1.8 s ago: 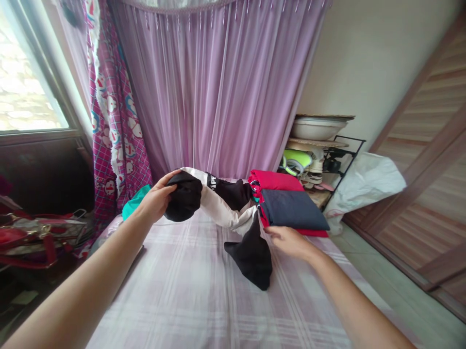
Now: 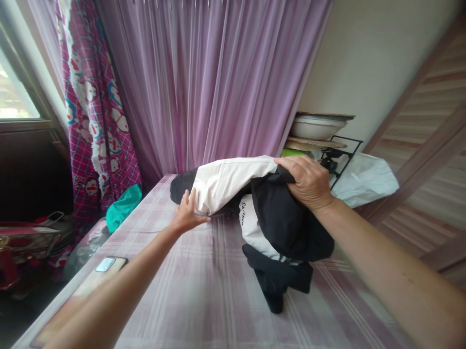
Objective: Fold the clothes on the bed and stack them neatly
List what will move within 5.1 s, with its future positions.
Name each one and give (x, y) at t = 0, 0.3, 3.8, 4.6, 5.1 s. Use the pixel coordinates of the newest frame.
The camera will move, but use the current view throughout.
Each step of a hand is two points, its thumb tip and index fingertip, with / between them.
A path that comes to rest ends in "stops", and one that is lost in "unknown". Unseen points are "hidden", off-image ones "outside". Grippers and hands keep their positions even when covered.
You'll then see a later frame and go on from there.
black and white hooded jacket: (258, 208) (271, 203) (244, 226) (240, 223) (245, 216)
left hand: (210, 216)/(195, 188) (205, 195)/(206, 187) (202, 191)/(200, 190) (192, 241)/(198, 227) (178, 186)/(184, 182)
right hand: (284, 170)/(272, 160) (303, 161)/(297, 150) (328, 213)/(326, 204) (294, 300)/(281, 266) (320, 257)/(300, 253)

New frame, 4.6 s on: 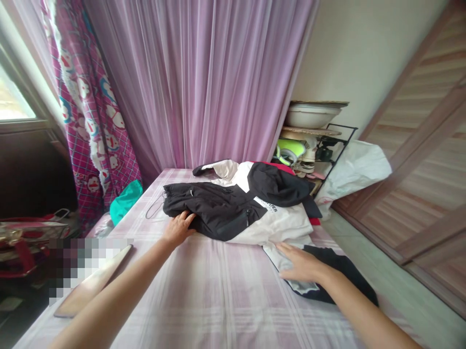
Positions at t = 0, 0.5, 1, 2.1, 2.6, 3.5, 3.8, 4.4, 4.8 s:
black and white hooded jacket: (237, 211) (240, 204) (225, 230) (225, 232) (221, 232) (226, 232) (224, 233) (225, 227) (225, 226)
left hand: (192, 228)/(196, 216) (175, 177)/(180, 174) (162, 232)/(162, 226) (142, 265)/(151, 240) (195, 245)/(195, 234) (196, 242)/(196, 226) (197, 241)/(196, 226) (198, 238)/(196, 225) (193, 242)/(194, 230)
right hand: (284, 275)/(274, 248) (307, 236)/(290, 233) (269, 255)/(261, 252) (304, 192)/(306, 194) (233, 221)/(234, 213) (249, 186)/(244, 182) (246, 192)/(240, 189) (276, 210)/(271, 212) (314, 257)/(309, 250)

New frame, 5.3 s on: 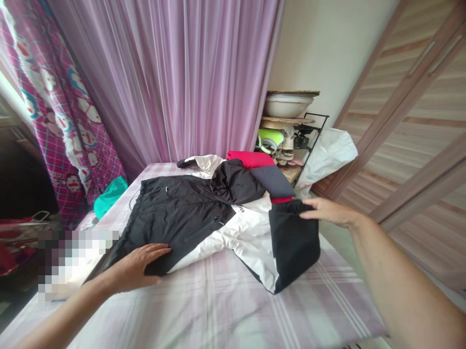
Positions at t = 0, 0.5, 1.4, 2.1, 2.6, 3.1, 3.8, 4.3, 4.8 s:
black and white hooded jacket: (213, 215) (211, 194) (201, 205) (198, 222) (192, 226) (199, 228) (197, 223) (199, 227) (196, 228)
left hand: (160, 276)/(171, 251) (157, 206)/(159, 202) (144, 227)/(150, 223) (203, 256)/(206, 235) (181, 208)/(180, 194) (203, 228)/(204, 202) (137, 219)/(116, 207) (185, 234)/(185, 220) (183, 217)/(184, 206)
right hand: (296, 217)/(287, 212) (249, 122)/(255, 112) (256, 202)/(252, 192) (240, 207)/(242, 194) (213, 213)/(197, 210) (210, 254)/(203, 244) (230, 248)/(222, 231) (213, 241)/(209, 227) (214, 176)/(212, 178)

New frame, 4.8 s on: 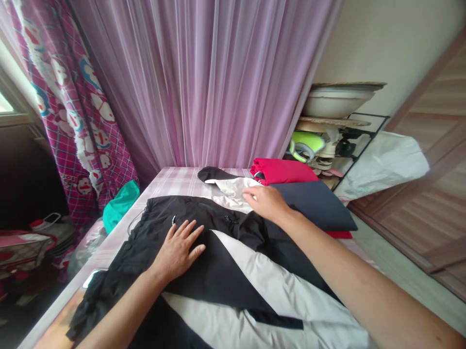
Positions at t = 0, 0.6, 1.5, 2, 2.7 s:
black and white hooded jacket: (218, 267) (218, 244) (222, 278) (219, 280) (220, 283)
left hand: (202, 249)/(203, 230) (188, 209)/(191, 207) (153, 251)/(162, 250) (236, 214)/(225, 202) (178, 252)/(184, 240)
right hand: (245, 196)/(241, 196) (247, 184)/(248, 182) (296, 262)/(285, 264) (293, 269)/(285, 275) (270, 229)/(272, 229)

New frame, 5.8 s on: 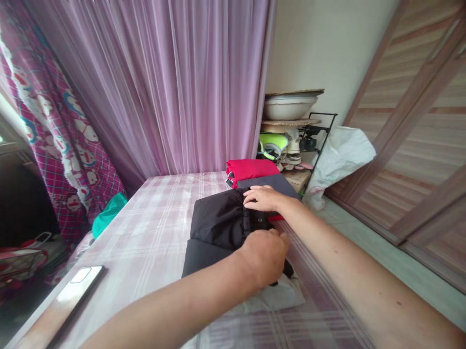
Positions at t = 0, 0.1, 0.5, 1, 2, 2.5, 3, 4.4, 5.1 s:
black and white hooded jacket: (234, 238) (235, 251) (239, 256) (241, 252) (226, 268) (231, 271) (226, 270) (339, 217) (368, 268)
right hand: (247, 203)/(243, 206) (248, 204)/(245, 208) (238, 212)/(241, 202) (252, 221)/(250, 209) (193, 200)/(198, 201) (200, 208)/(209, 209) (207, 213)/(220, 209) (396, 248)/(401, 253) (432, 268)/outside

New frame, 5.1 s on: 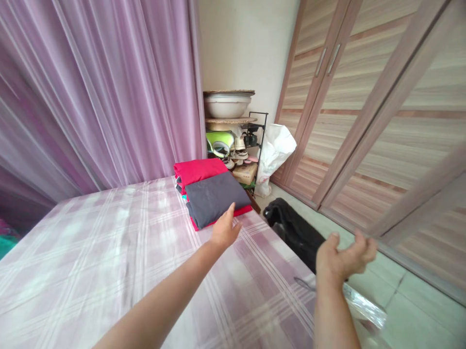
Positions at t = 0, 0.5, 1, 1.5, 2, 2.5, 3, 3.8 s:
dark gray garment: (216, 197) (216, 197) (216, 197) (212, 198) (174, 270) (187, 271) (160, 260) (95, 242)
left hand: (241, 224)/(235, 203) (135, 290)/(139, 270) (118, 288)/(122, 273) (119, 287)/(126, 274) (95, 286)/(103, 274) (94, 286)/(102, 274) (32, 307)/(34, 296) (18, 312)/(26, 301)
right hand: (332, 234)/(356, 229) (274, 232)/(274, 225) (224, 224)/(221, 217) (208, 221)/(204, 213) (166, 243)/(169, 247) (186, 254)/(192, 253) (154, 222)/(161, 225) (114, 255)/(125, 247)

